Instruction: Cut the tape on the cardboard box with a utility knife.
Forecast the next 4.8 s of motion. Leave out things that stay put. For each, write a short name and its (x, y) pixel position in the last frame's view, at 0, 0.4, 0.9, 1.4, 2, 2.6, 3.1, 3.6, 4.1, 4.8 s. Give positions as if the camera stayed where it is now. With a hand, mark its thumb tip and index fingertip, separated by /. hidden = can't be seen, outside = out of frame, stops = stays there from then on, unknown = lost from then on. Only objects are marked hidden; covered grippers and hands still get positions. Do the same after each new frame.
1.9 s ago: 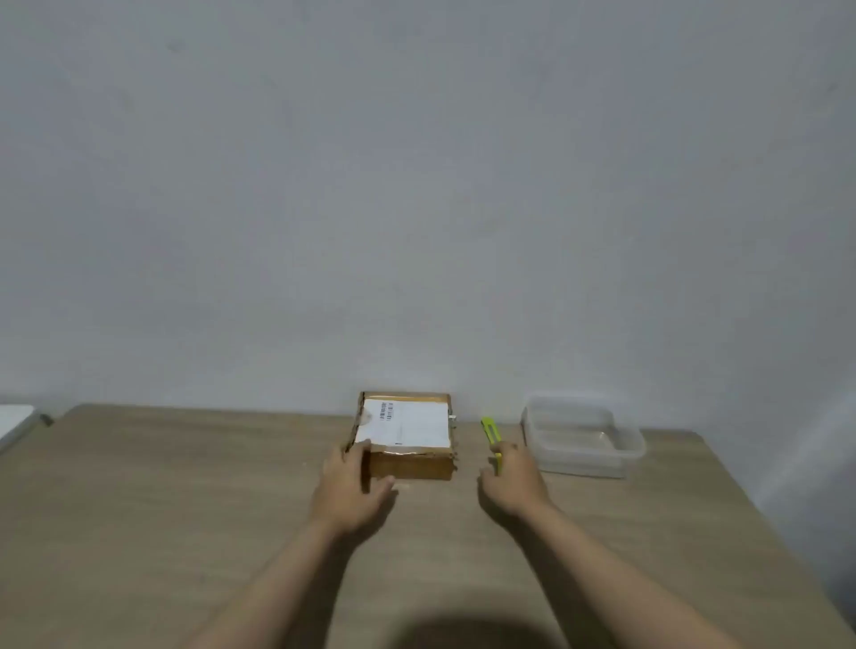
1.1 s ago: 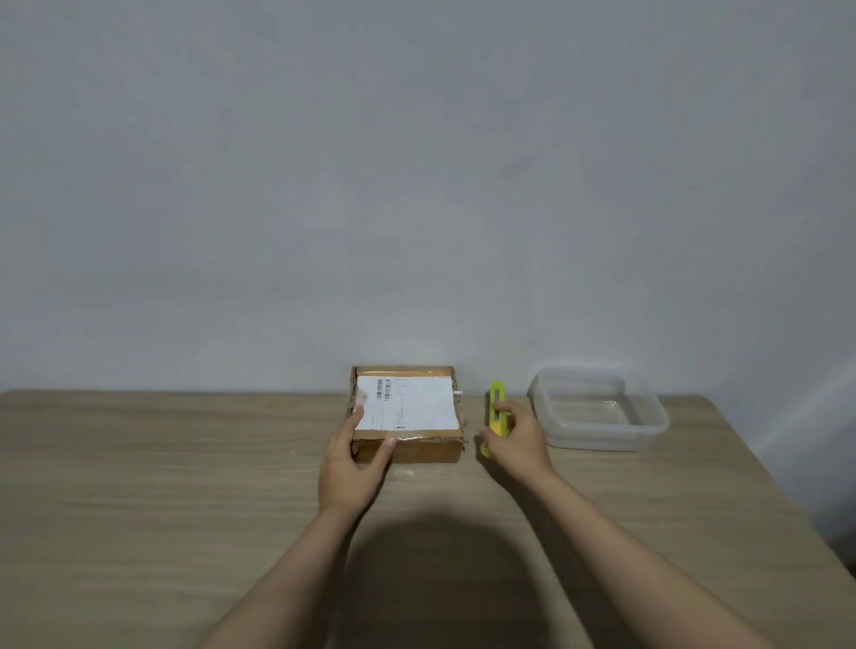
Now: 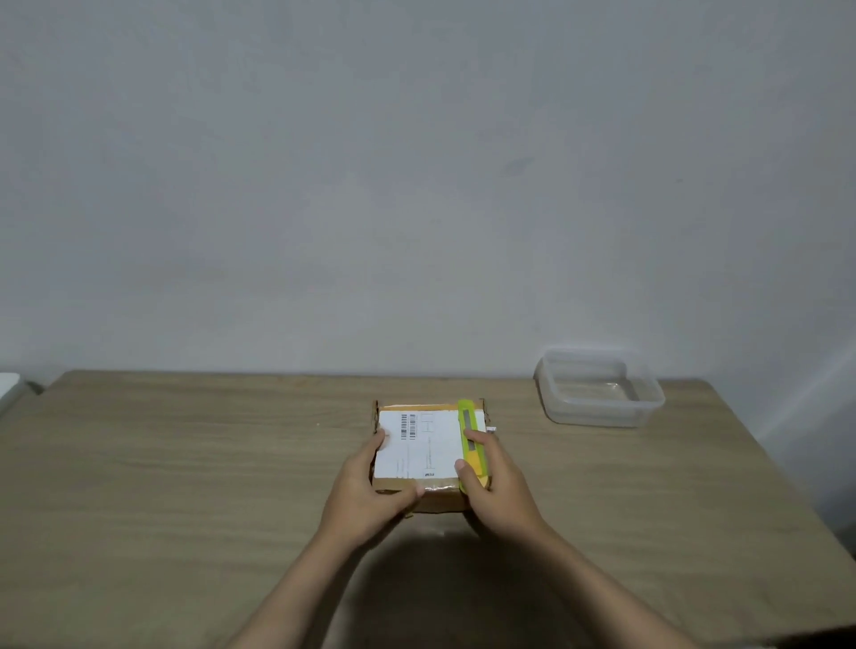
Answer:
cardboard box with white label: (431, 455) (439, 525) (444, 531) (444, 530) (444, 526) (440, 529) (438, 531) (441, 530) (441, 531) (442, 559)
green and yellow utility knife: (472, 444) (488, 522) (535, 511) (550, 520) (537, 546) (523, 532) (519, 548) (533, 567) (562, 567) (567, 580)
left hand: (422, 492)/(384, 432) (431, 583)/(389, 500) (428, 587)/(394, 494) (430, 588)/(397, 499) (426, 580)/(391, 493) (428, 582)/(392, 491) (431, 582)/(393, 489) (431, 579)/(391, 488) (432, 586)/(393, 488) (423, 604)/(406, 502)
right hand: (460, 461)/(462, 433) (470, 542)/(474, 506) (542, 544)/(523, 510) (560, 531)/(542, 510) (546, 555)/(531, 515) (528, 540)/(519, 516) (531, 565)/(518, 536) (542, 581)/(529, 555) (576, 572)/(556, 545) (579, 595)/(558, 554)

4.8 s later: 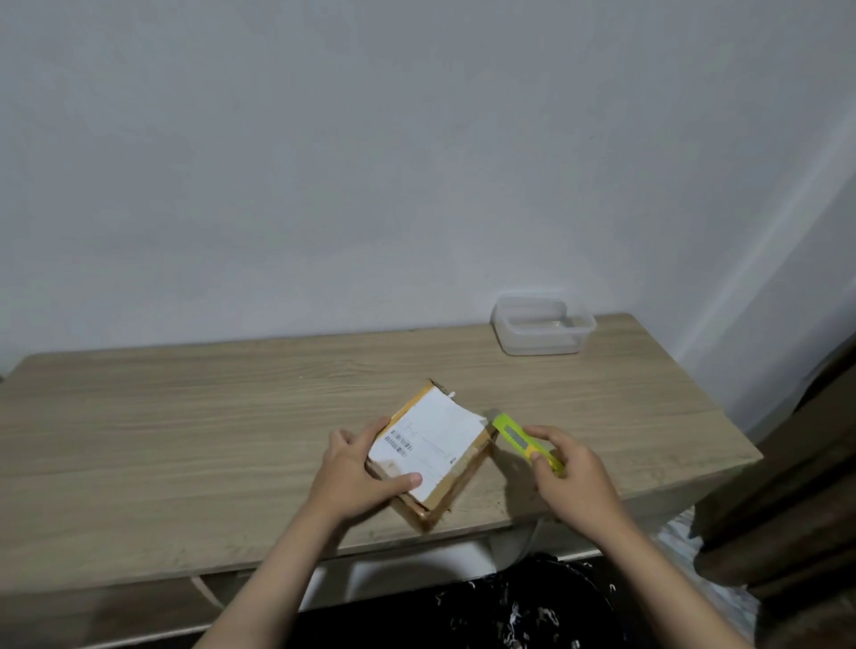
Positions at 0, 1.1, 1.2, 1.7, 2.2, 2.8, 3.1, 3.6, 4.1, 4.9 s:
cardboard box with white label: (428, 452) (440, 470) (440, 471) (440, 469) (450, 468) (457, 458) (469, 464) stops
green and yellow utility knife: (527, 446) (519, 482) (521, 481) (530, 519) (549, 504) (553, 490) (561, 485) (540, 464) (538, 471) (529, 470)
left hand: (417, 483)/(393, 418) (441, 528)/(409, 436) (441, 526)/(410, 436) (439, 524)/(409, 437) (423, 475)/(419, 447) (443, 502)/(418, 431) (461, 509)/(426, 429) (462, 511)/(423, 430) stops
right hand: (536, 455)/(519, 430) (526, 493)/(509, 467) (530, 488)/(513, 467) (543, 522)/(522, 507) (561, 514)/(545, 487) (563, 503)/(547, 477) (567, 499)/(553, 473) (546, 475)/(536, 456) (547, 480)/(540, 474) (541, 499)/(530, 476)

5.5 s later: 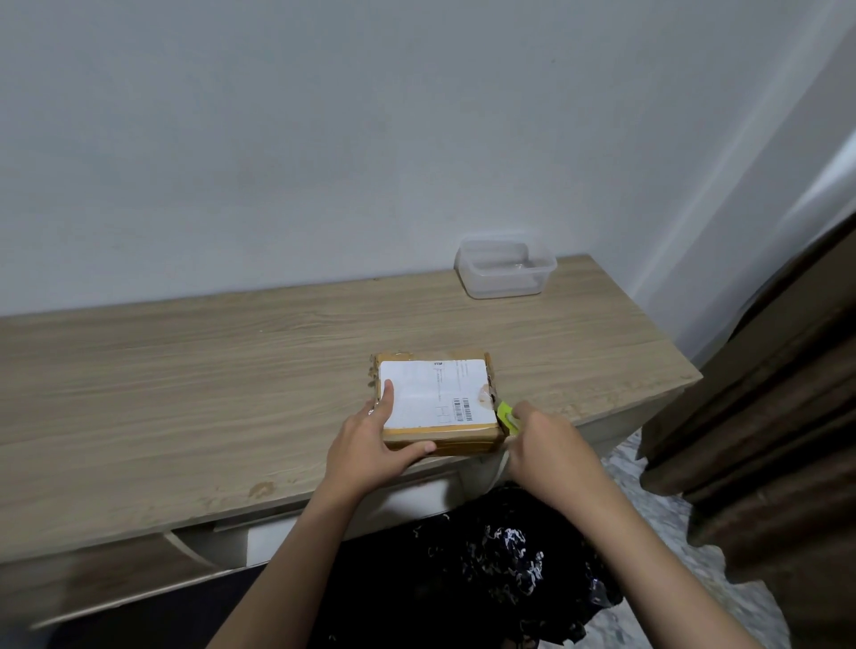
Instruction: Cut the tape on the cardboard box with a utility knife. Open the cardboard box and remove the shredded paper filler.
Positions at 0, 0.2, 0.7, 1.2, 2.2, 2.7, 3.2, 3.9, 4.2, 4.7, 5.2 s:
cardboard box with white label: (436, 403) (435, 401) (417, 387) (411, 371) (368, 331) (353, 332) (354, 332) (384, 392) (385, 397) stops
green and yellow utility knife: (512, 423) (528, 430) (547, 406) (516, 383) (473, 328) (442, 285) stops
left hand: (433, 444)/(388, 377) (433, 443)/(387, 377) (397, 418)/(364, 368) (478, 405)/(399, 379) (371, 368)/(346, 342) (330, 374)/(319, 345) (328, 371)/(314, 341) (348, 428)/(302, 389) (349, 441)/(320, 400) (348, 440)/(317, 397) (373, 426)/(361, 364)
right hand: (525, 439)/(515, 426) (536, 436)/(522, 421) (555, 418)/(541, 393) (524, 392)/(515, 364) (470, 334)/(472, 313) (438, 297)/(440, 289) (422, 305)/(419, 294) (426, 359)/(439, 322) (410, 336)/(425, 283) (395, 368)/(410, 312) (381, 429)/(386, 353)

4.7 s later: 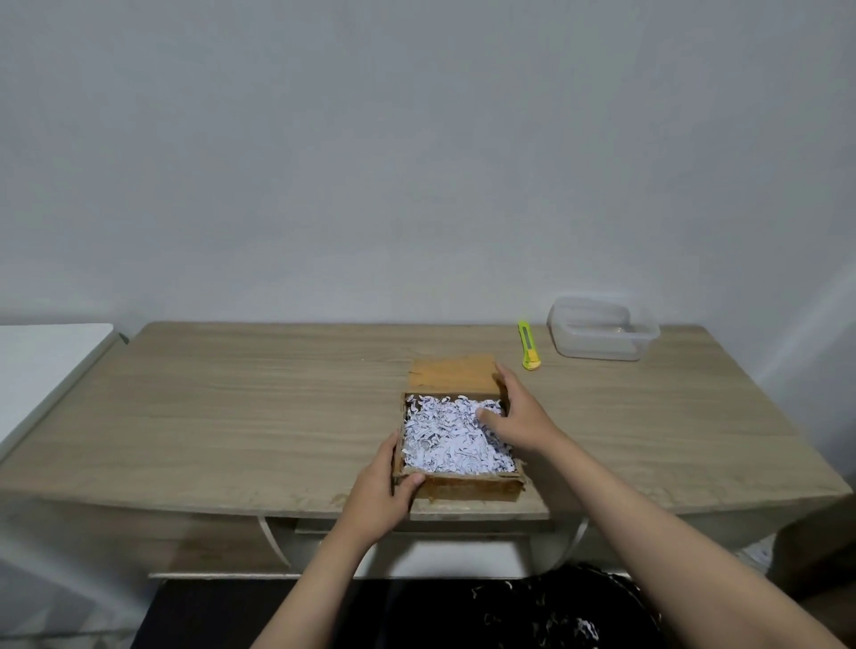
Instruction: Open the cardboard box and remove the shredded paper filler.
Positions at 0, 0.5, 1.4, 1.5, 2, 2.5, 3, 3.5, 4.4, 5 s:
white shredded paper: (455, 435) (458, 431) (458, 440) (457, 440) (461, 438) (460, 434) (465, 422) (511, 367) (647, 417) (646, 413)
left hand: (422, 471)/(401, 426) (446, 464)/(444, 403) (442, 472)/(444, 424) (444, 472)/(447, 420) (457, 480)/(455, 423) (467, 466)/(458, 418) (458, 460)/(456, 390) (502, 395)/(503, 327) (645, 442)/(626, 381) (659, 421)/(623, 386)
right hand: (475, 411)/(496, 361) (453, 468)/(468, 397) (456, 474)/(464, 411) (456, 473)/(463, 411) (454, 473)/(464, 413) (453, 471)/(462, 409) (457, 459)/(471, 392) (510, 390)/(519, 331) (649, 442)/(635, 387) (666, 403)/(651, 384)

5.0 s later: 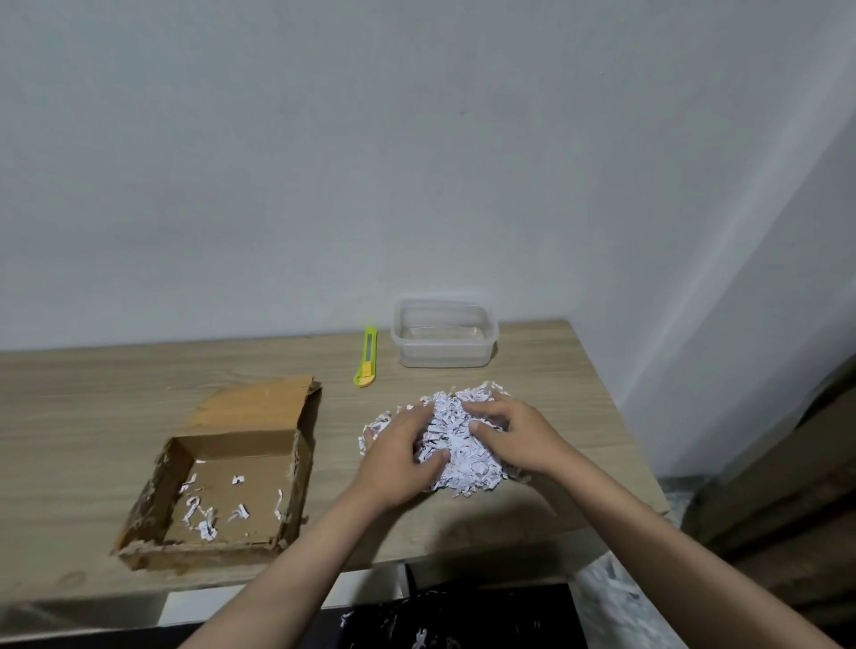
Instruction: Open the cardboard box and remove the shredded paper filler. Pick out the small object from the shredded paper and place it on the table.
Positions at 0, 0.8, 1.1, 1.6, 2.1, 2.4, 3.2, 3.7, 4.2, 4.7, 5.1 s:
white shredded paper: (447, 439) (448, 432) (448, 437) (450, 439) (452, 444) (450, 444) (450, 453) (448, 460) stops
small mint-green object with brown strip: hidden hidden hidden hidden (459, 444) (459, 444) (459, 444) (459, 444) (449, 444) (454, 439) (465, 387)
left hand: (452, 451)/(433, 406) (441, 467)/(449, 432) (433, 472)/(434, 440) (446, 473)/(450, 439) (450, 457)/(443, 451) (450, 464)/(448, 461) (454, 471)/(431, 420) (453, 473)/(430, 422) (457, 473)/(432, 422) (439, 468)/(424, 432) (441, 470)/(424, 433)
right hand: (468, 426)/(461, 402) (471, 456)/(464, 439) (483, 467)/(478, 458) (471, 456)/(458, 438) (483, 453)/(478, 452) (465, 431)/(458, 430) (453, 439)/(445, 435) (475, 407)/(476, 397) (448, 451)/(428, 433) (449, 448)/(445, 426) (469, 385)/(477, 368)

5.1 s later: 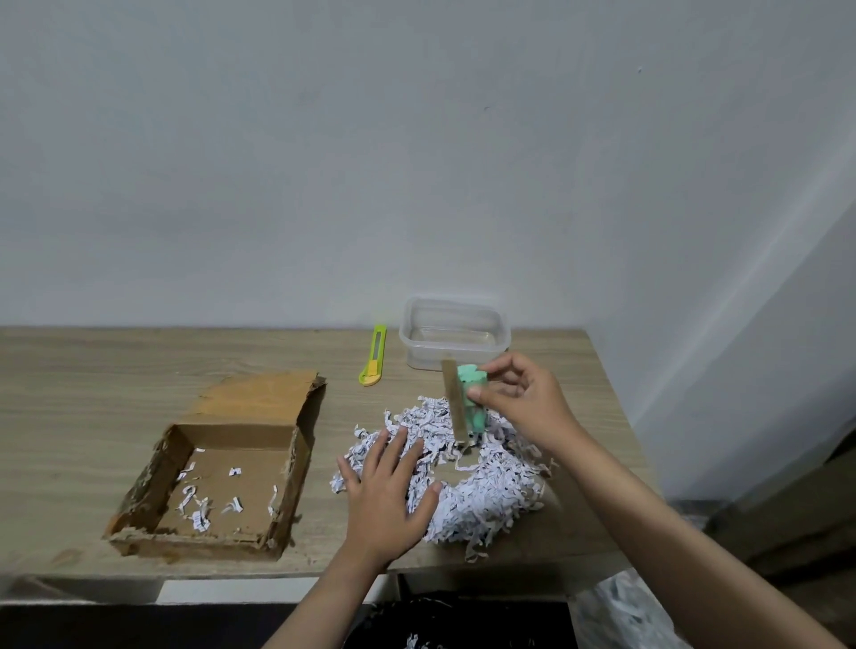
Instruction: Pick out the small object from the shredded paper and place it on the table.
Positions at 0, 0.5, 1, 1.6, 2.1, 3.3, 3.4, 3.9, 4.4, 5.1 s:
small mint-green object with brown strip: (468, 397) (553, 389) (547, 391) (560, 398) stops
small mint-green object with metal clip: hidden hidden hidden (455, 432) (455, 432) (436, 429) (438, 430) (441, 417) (477, 381) (616, 440)
left hand: (439, 480)/(425, 439) (439, 480)/(422, 435) (437, 473)/(416, 428) (450, 465)/(445, 438) (460, 457)/(453, 416) (450, 489)/(441, 452) stops
right hand: (473, 395)/(483, 377) (542, 387)/(550, 375) (534, 386)/(534, 371) (476, 447)/(470, 443) (468, 415)/(463, 413) (425, 420)/(420, 410) (429, 419)/(415, 402) (435, 390)/(419, 375) (510, 377)/(503, 363) (631, 450)/(638, 449)

